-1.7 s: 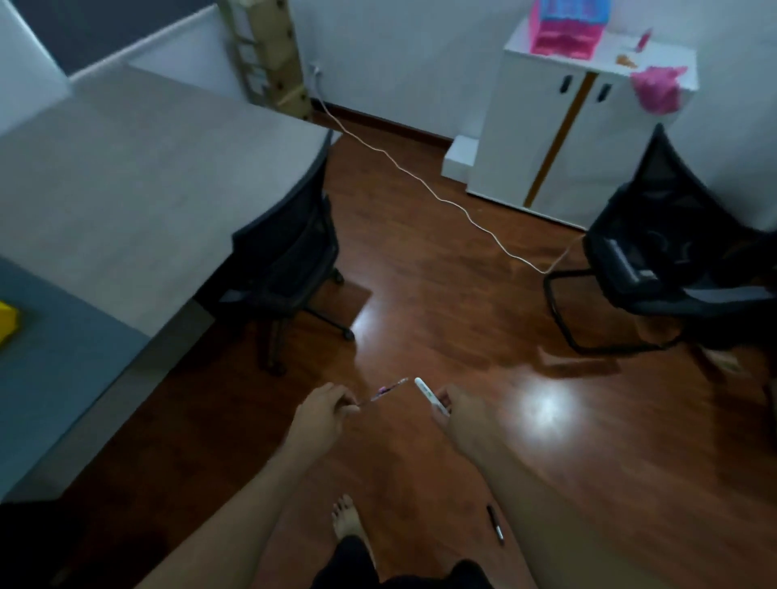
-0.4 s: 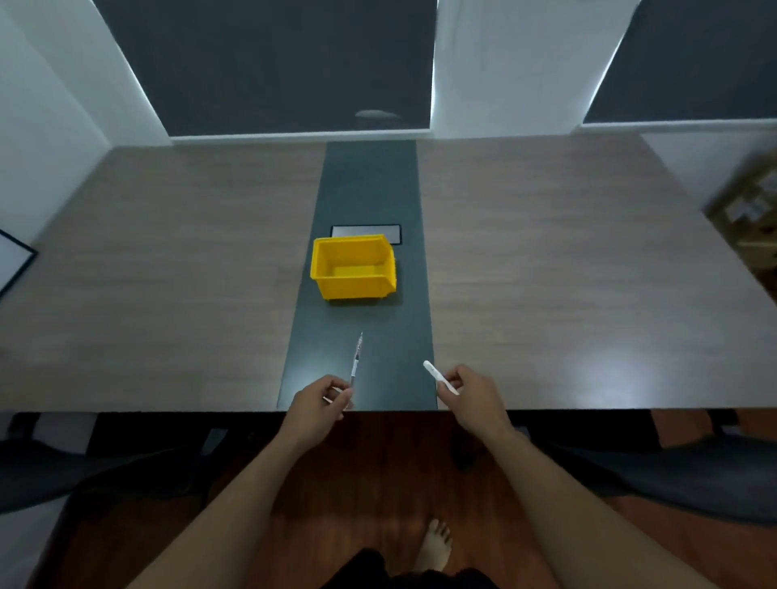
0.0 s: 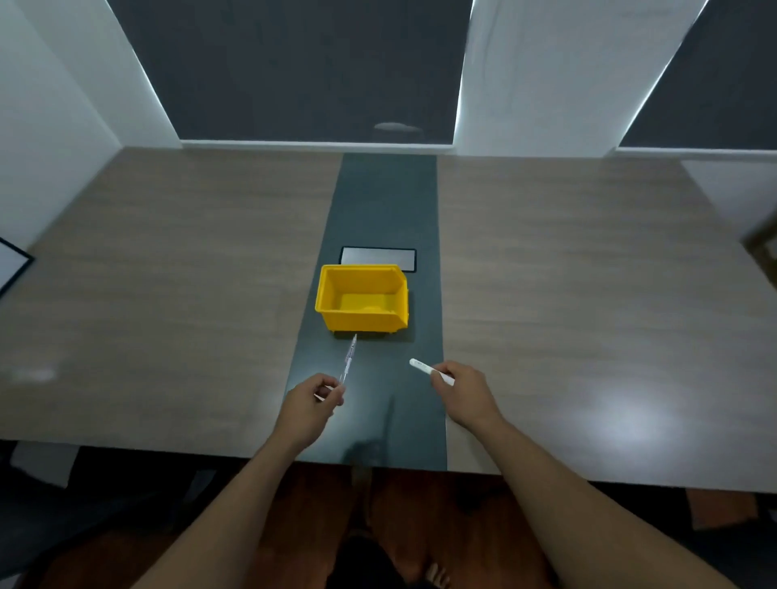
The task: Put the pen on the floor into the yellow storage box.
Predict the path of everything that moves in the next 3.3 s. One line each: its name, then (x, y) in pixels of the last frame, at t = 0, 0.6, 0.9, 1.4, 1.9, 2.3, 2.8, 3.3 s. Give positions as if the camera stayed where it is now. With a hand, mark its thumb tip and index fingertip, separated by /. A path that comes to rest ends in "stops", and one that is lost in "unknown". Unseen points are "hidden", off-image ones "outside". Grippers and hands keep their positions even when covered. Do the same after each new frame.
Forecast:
clear pen with purple grip: (348, 361) (352, 287) (356, 292) (354, 295) hidden hidden hidden hidden
white marker: (432, 372) (390, 296) (370, 300) (356, 304) hidden hidden hidden hidden
left hand: (341, 387)/(342, 392) (334, 290)/(334, 292) (338, 289)/(341, 290) (350, 290)/(349, 288) (383, 341)/(386, 333) (400, 475)/(408, 461) outside outside
right hand: (436, 375)/(431, 380) (395, 302)/(394, 299) (375, 299)/(373, 298) (377, 303)/(387, 301) (412, 377)/(424, 373) (438, 556)/(450, 547) outside outside

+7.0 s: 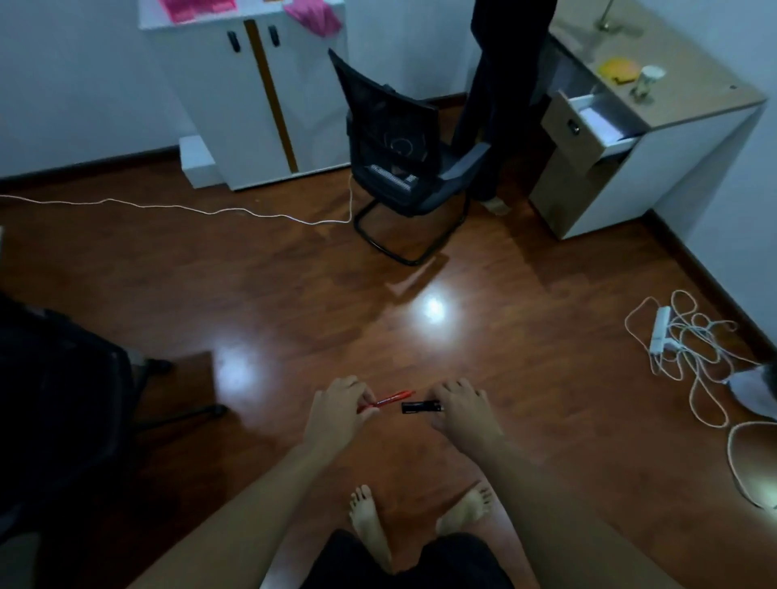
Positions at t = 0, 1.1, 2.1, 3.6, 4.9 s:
red pen: (386, 400) outside outside outside outside
black marker: (424, 407) (237, 533) outside outside hidden
left hand: (376, 409)/(368, 406) outside outside outside outside
right hand: (432, 417)/(430, 400) (252, 536)/(246, 527) outside outside outside

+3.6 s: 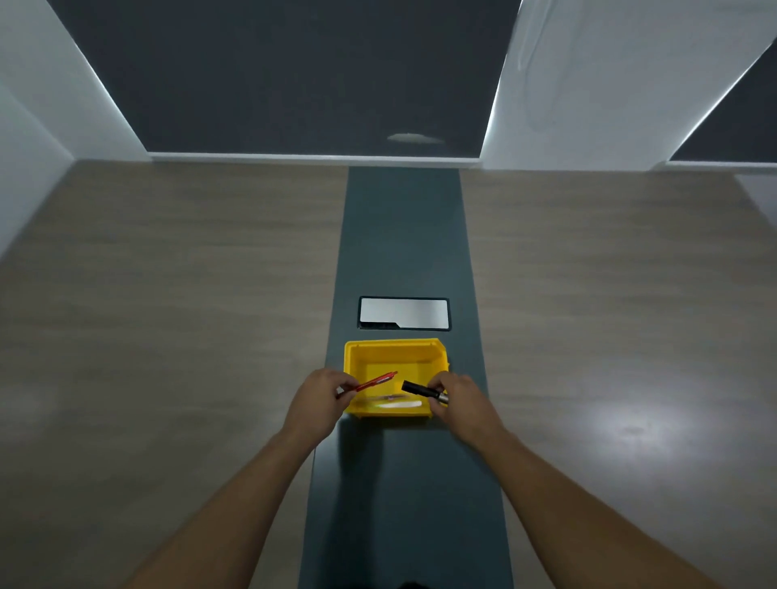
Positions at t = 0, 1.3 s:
red pen: (368, 384) (383, 367)
left hand: (355, 390)/(358, 384) (371, 404)/(371, 392)

